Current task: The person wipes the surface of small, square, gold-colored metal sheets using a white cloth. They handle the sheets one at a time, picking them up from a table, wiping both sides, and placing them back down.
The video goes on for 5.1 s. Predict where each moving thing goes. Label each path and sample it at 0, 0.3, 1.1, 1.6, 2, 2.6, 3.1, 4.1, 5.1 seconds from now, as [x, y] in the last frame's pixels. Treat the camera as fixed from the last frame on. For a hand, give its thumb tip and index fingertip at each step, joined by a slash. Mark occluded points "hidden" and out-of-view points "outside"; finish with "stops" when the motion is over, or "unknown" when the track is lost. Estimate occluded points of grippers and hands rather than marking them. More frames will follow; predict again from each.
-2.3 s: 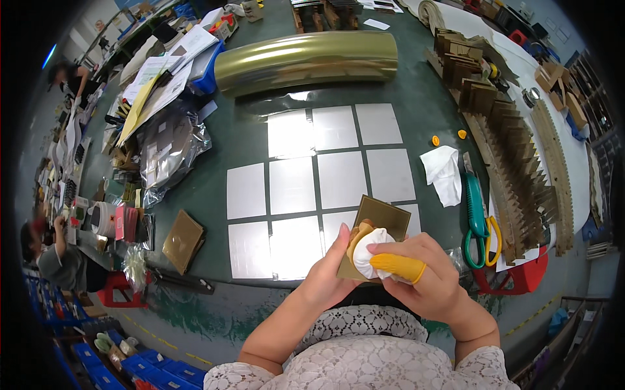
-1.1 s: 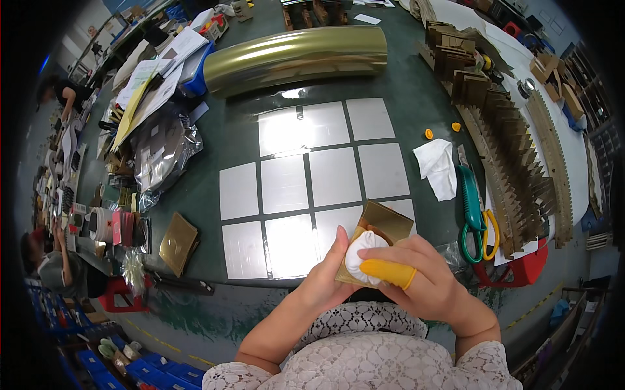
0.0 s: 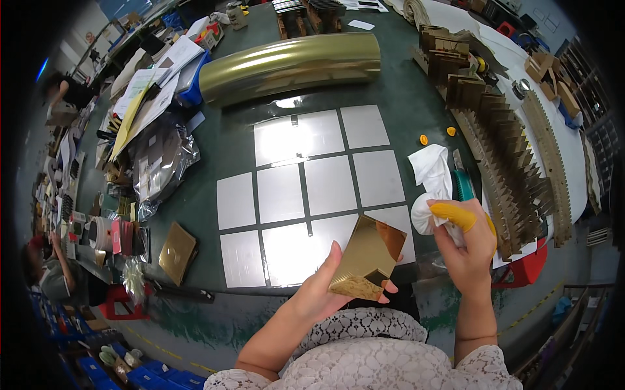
square gold mirror sheet: [367, 256] [365, 256] [362, 255] [364, 262] [360, 251] [358, 246] [363, 261] [338, 239] [343, 239]
balled-up white wiping cloth: [428, 214] [422, 223] [399, 234] [371, 223] [392, 227] [422, 231] [364, 233] [427, 237] [367, 248]
left hand: [332, 237]/[384, 240] [329, 235]/[384, 237] [322, 238]/[381, 240] [332, 237]/[384, 239] [323, 234]/[378, 235] [319, 232]/[375, 231] [331, 237]/[377, 232] [289, 220]/[352, 206] [300, 225]/[350, 216]
right hand: [439, 225]/[440, 207] [434, 235]/[435, 217] [411, 248]/[413, 231] [384, 239]/[386, 222] [404, 242]/[408, 228] [430, 244]/[432, 228] [379, 250]/[382, 234] [436, 251]/[437, 238] [380, 272]/[385, 259]

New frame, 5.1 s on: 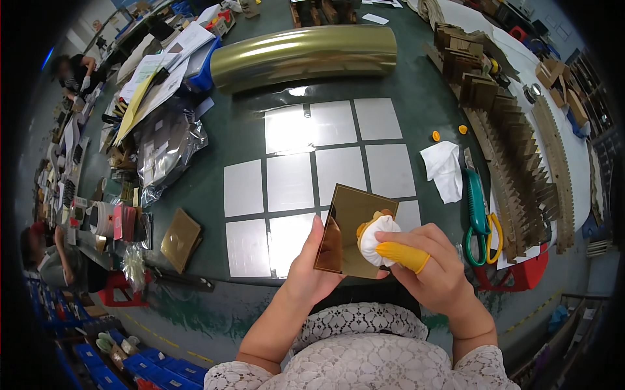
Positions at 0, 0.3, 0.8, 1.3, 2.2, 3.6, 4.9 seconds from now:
square gold mirror sheet: [353, 230] [353, 227] [349, 227] [354, 233] [358, 235] [345, 221] [350, 219]
balled-up white wiping cloth: [379, 241] [404, 239] [424, 239] [396, 245] [431, 208] [394, 289] [381, 261]
left hand: [312, 214]/[362, 207] [305, 211]/[361, 204] [299, 205]/[365, 195] [307, 214]/[362, 209] [318, 213]/[368, 208] [302, 205]/[350, 194] [304, 210]/[367, 198]
right hand: [390, 266]/[397, 253] [416, 256]/[418, 240] [433, 255]/[435, 240] [407, 273]/[403, 252] [443, 224]/[445, 206] [404, 310]/[401, 293] [393, 282]/[386, 269]

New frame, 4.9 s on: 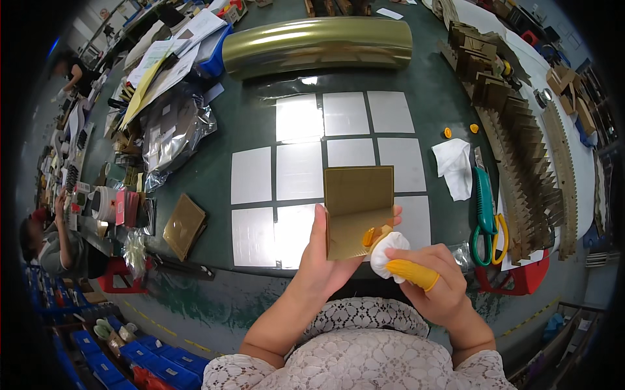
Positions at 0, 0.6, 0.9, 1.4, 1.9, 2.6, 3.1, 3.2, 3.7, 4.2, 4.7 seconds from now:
square gold mirror sheet: [359, 211] [352, 213] [352, 214] [359, 224] [356, 229] [380, 240] [380, 251] [382, 245] [378, 250] [382, 247] [385, 243]
balled-up white wiping cloth: [390, 255] [460, 207] [469, 205] [471, 213] [474, 205] [433, 234] [397, 242] [382, 268] [400, 241] [388, 258] [379, 258]
left hand: [313, 200]/[377, 190] [296, 198]/[371, 189] [294, 200]/[369, 192] [304, 207]/[380, 202] [304, 210]/[374, 208] [346, 221]/[395, 223] [353, 229]/[389, 225] [351, 230]/[387, 226] [354, 231]/[393, 229] unknown
right hand: [399, 277]/[394, 264] [468, 220]/[475, 210] [473, 220]/[483, 213] [447, 240]/[473, 204] [477, 215]/[494, 199] [437, 251]/[447, 225] [399, 268]/[410, 251] [390, 286]/[397, 267] [403, 266]/[417, 256] [394, 278]/[396, 258] [388, 278]/[392, 261]

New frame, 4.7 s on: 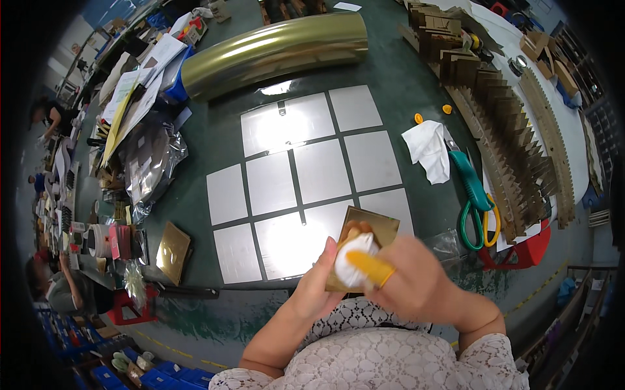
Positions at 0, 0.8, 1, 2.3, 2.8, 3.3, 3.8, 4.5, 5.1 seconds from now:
square gold mirror sheet: [364, 244] [357, 250] [356, 256] [351, 246] [346, 244] [347, 241] [351, 243] [361, 244] [356, 251]
balled-up white wiping cloth: [355, 261] [353, 240] [349, 200] [427, 183] [399, 207] [397, 208] [394, 214] [347, 253] [363, 219]
left hand: [324, 235]/[365, 230] [321, 234]/[367, 226] [321, 236]/[376, 236] [299, 222]/[367, 218] [301, 221]/[364, 219] [310, 223]/[366, 217] [317, 228]/[370, 222] [318, 233]/[364, 221] [321, 234]/[373, 230]
right hand: [370, 279]/[369, 263] [357, 258]/[376, 252] [355, 212]/[374, 204] [436, 191]/[441, 177] [410, 222]/[415, 204] [408, 218]/[413, 198] [406, 228]/[409, 210] [361, 279]/[367, 260] [380, 237]/[383, 222]

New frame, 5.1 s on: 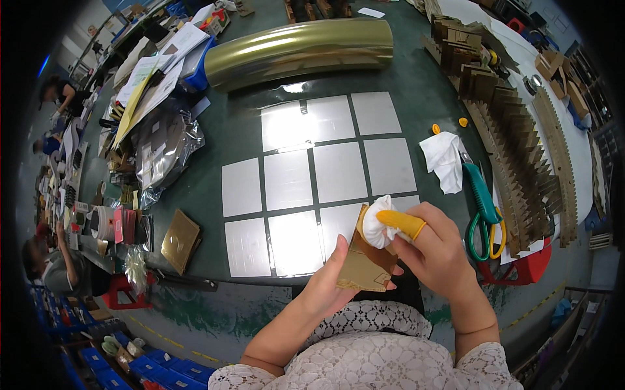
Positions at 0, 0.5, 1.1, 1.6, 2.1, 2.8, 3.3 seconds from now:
square gold mirror sheet: [369, 253] [371, 250] [373, 257] [361, 245] [349, 232] [339, 220] [360, 238]
balled-up white wiping cloth: [381, 221] [409, 197] [380, 220] [443, 190] [462, 200] [458, 193] [458, 193]
left hand: [336, 233]/[386, 234] [338, 232]/[390, 236] [340, 237]/[389, 238] [320, 222]/[381, 224] [304, 212]/[367, 206] [300, 207]/[356, 193] [334, 222]/[367, 209]
right hand: [394, 240]/[399, 226] [417, 211]/[424, 195] [392, 239]/[400, 223] [449, 194]/[456, 184] [471, 199]/[472, 191] [466, 208]/[481, 184] [356, 280]/[362, 201]

